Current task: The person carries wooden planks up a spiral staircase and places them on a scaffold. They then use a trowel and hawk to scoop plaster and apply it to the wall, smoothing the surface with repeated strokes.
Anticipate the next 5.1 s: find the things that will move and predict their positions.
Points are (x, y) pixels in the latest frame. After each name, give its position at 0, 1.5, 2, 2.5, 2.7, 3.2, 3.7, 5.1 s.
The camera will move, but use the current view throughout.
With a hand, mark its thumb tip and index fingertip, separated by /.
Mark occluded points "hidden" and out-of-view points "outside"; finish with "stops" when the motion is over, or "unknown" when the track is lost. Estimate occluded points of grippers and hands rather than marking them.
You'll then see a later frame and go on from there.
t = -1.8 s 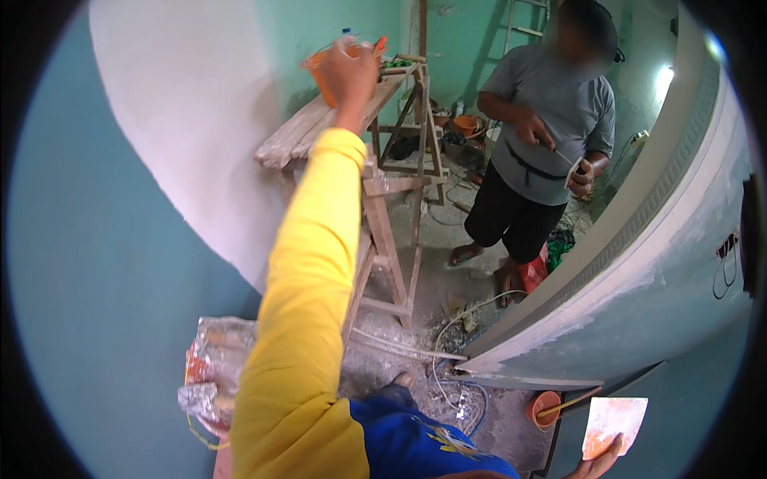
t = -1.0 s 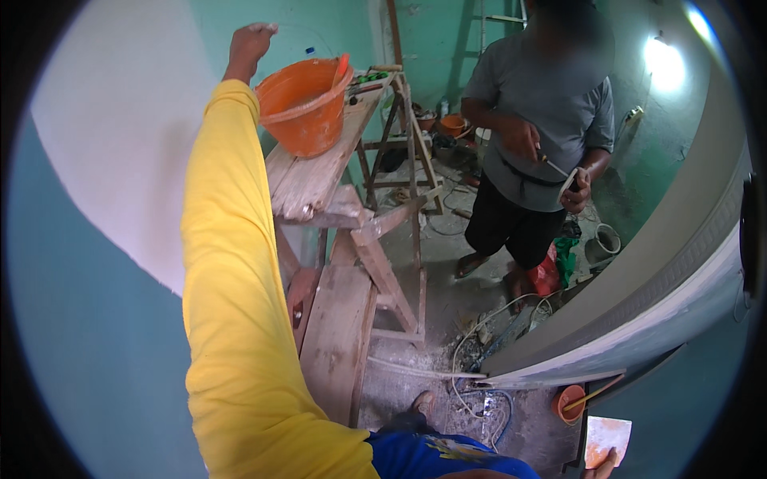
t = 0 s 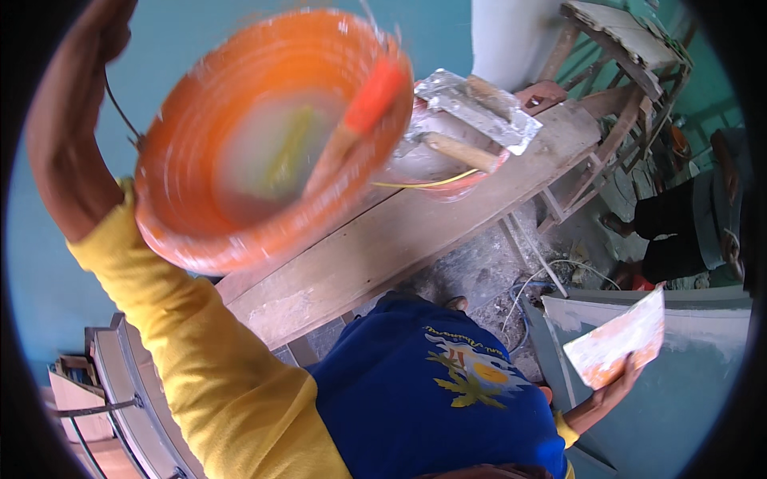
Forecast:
orange water bucket with wire handle: (273, 141) (317, 226) hidden hidden hidden hidden hidden hidden
left hand: outside/(136, 9) (257, 177)/(259, 168) (402, 167)/(410, 150) (647, 283)/(647, 281) (694, 292)/(699, 287) unknown
right hand: (632, 357)/(640, 343) (318, 253)/(322, 244) (628, 367)/(641, 349) unknown

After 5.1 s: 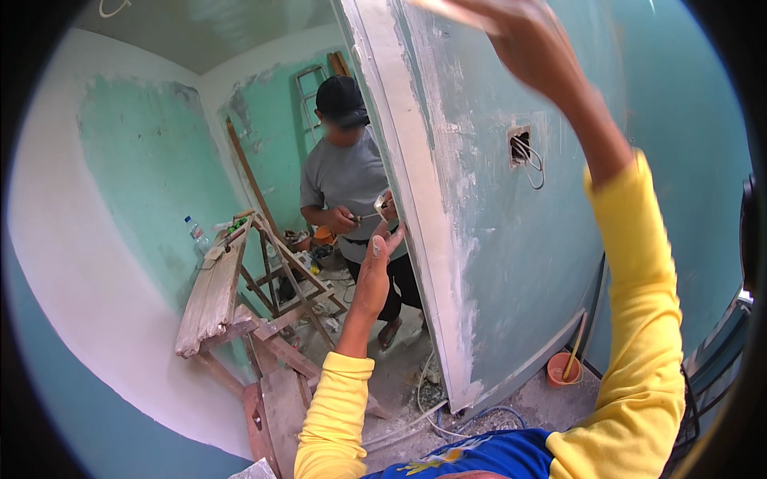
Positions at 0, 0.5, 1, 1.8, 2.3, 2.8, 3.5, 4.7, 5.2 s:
orange plastic plaster scraper: (453, 11) (450, 139) (467, 137) (483, 248) (488, 389) (543, 424) (531, 421) (475, 411) (474, 410)
left hand: (376, 238)/(398, 226) (324, 340)/(345, 321) (341, 396)/(359, 380) (342, 434)/(360, 420) (356, 441)/(375, 430) (428, 462)/(427, 464) (435, 464)/(432, 467) outside outside
right hand: (488, 23)/(446, 4) (467, 154)/(439, 142) (486, 160)/(460, 139) (491, 272)/(478, 253) (497, 399)/(485, 388) (552, 424)/(553, 418) (541, 424)/(541, 418) (475, 411)/(475, 411) (474, 409)/(473, 410)

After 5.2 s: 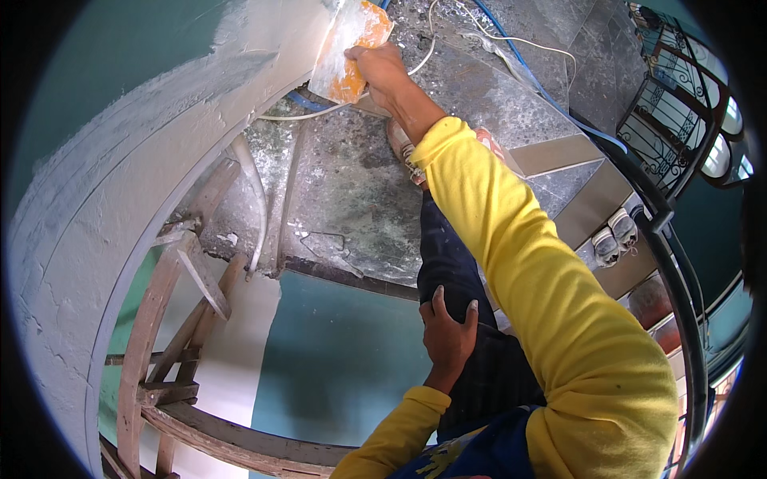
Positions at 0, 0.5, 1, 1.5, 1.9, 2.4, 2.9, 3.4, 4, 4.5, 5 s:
orange plastic plaster scraper: (349, 50) (383, 67) (351, 55) (338, 55) (354, 57) (344, 54) (596, 189) outside outside outside outside
left hand: (474, 306)/(439, 288) (470, 303)/(436, 287) (466, 305)/(432, 288) (466, 303)/(432, 287) (462, 305)/(429, 288) (464, 301)/(432, 287) (470, 296)/(441, 283) outside outside outside outside
right hand: (345, 50)/(348, 48) (376, 78)/(373, 70) (348, 56)/(353, 53) (341, 55)/(339, 47) (352, 59)/(354, 52) (343, 60)/(344, 56) (614, 221)/(604, 166) outside unknown

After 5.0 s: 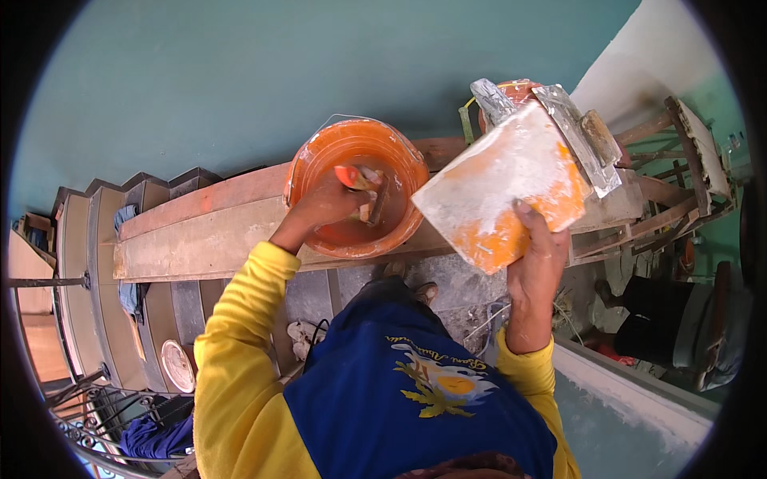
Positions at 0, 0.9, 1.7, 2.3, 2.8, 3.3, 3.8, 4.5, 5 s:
orange plastic plaster scraper: (503, 187) (395, 179) (407, 181) (383, 189) (380, 188) (433, 155) (395, 182) (401, 164) (441, 189)
paintbrush with orange-tipped handle: (366, 189) (302, 167) (328, 218) (329, 172) (323, 155) (339, 206) (316, 165) (300, 195) (311, 176)
left hand: (374, 198)/(377, 185) (317, 170)/(320, 154) (330, 236)/(336, 215) (333, 192)/(340, 171) (330, 182)/(337, 162) (335, 221)/(344, 210) (318, 187)/(323, 172) (301, 199)/(306, 190) (304, 177)/(304, 165)
right hand: (523, 206)/(530, 186) (401, 194)/(398, 184) (415, 183)/(416, 172) (393, 191)/(389, 182) (392, 192)/(390, 184) (444, 167)/(448, 150) (408, 188)/(408, 174) (402, 175)/(409, 159) (438, 205)/(443, 186)

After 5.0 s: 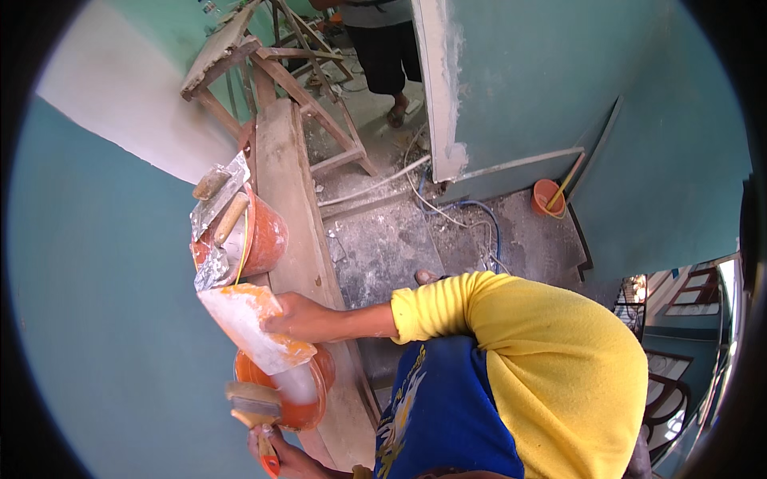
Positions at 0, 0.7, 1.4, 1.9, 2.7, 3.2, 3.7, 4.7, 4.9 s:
orange plastic plaster scraper: (254, 326) (231, 320) (393, 190) (462, 175) (442, 163) (448, 190) stops
paintbrush with orange-tipped handle: (259, 422) (282, 418) (293, 371) hidden hidden hidden hidden hidden hidden
left hand: (269, 425)/(263, 425) (290, 428)/(281, 423) (233, 362)/(215, 373) (395, 264)/(385, 263) (405, 305)/(396, 295) (413, 291)/(399, 280) (416, 284)/(400, 276) stops
right hand: (263, 329)/(255, 323) (243, 324)/(241, 322) (402, 197)/(393, 190) (462, 181)/(463, 180) (428, 174)/(443, 168) (443, 192)/(445, 192) (443, 186)/(444, 187) stops

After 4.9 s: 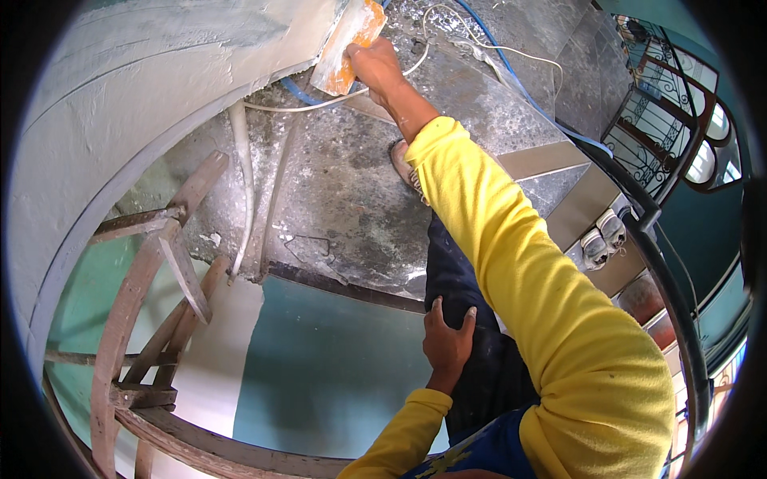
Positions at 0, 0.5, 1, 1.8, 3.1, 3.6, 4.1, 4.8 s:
orange plastic plaster scraper: (348, 46) (378, 34) (345, 46) (387, 82) (367, 71) (284, 84) (336, 52) (282, 137)
right hand: (346, 49)/(345, 46) (374, 38)/(370, 36) (345, 48)/(343, 43) (384, 96)/(383, 90) (367, 97)/(365, 89) (276, 140)/(286, 119) (339, 69)/(336, 59) (297, 194)/(302, 140)

